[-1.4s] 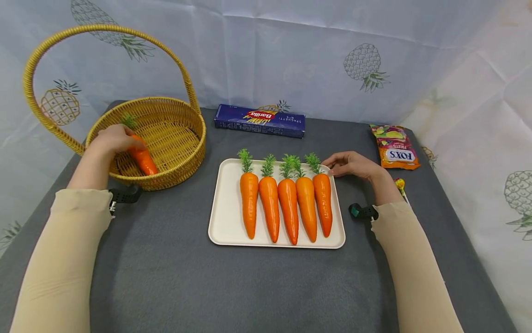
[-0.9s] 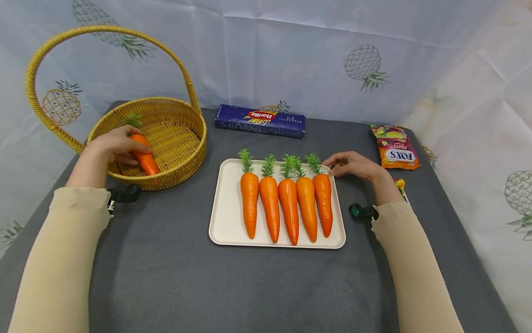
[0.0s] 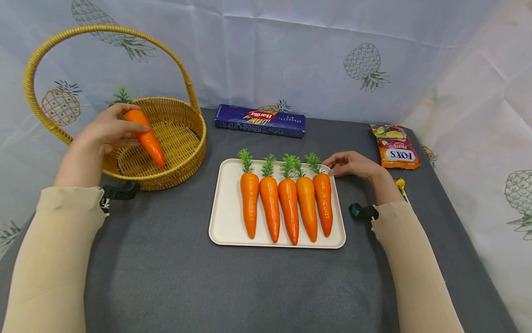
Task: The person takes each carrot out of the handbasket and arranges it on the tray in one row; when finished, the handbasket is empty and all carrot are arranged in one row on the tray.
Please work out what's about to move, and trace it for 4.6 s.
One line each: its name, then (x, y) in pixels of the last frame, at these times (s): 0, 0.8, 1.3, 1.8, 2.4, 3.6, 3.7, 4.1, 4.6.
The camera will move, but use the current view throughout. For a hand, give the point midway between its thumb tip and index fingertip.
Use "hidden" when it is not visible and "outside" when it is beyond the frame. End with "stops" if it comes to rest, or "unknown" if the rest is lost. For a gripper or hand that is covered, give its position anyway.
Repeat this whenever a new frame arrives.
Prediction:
orange carrot with green top: (147, 138) (178, 136) (200, 146) (219, 165) (228, 189) (230, 201) stops
left hand: (142, 114) (175, 110) (201, 121) (223, 141) (233, 168) (237, 184) stops

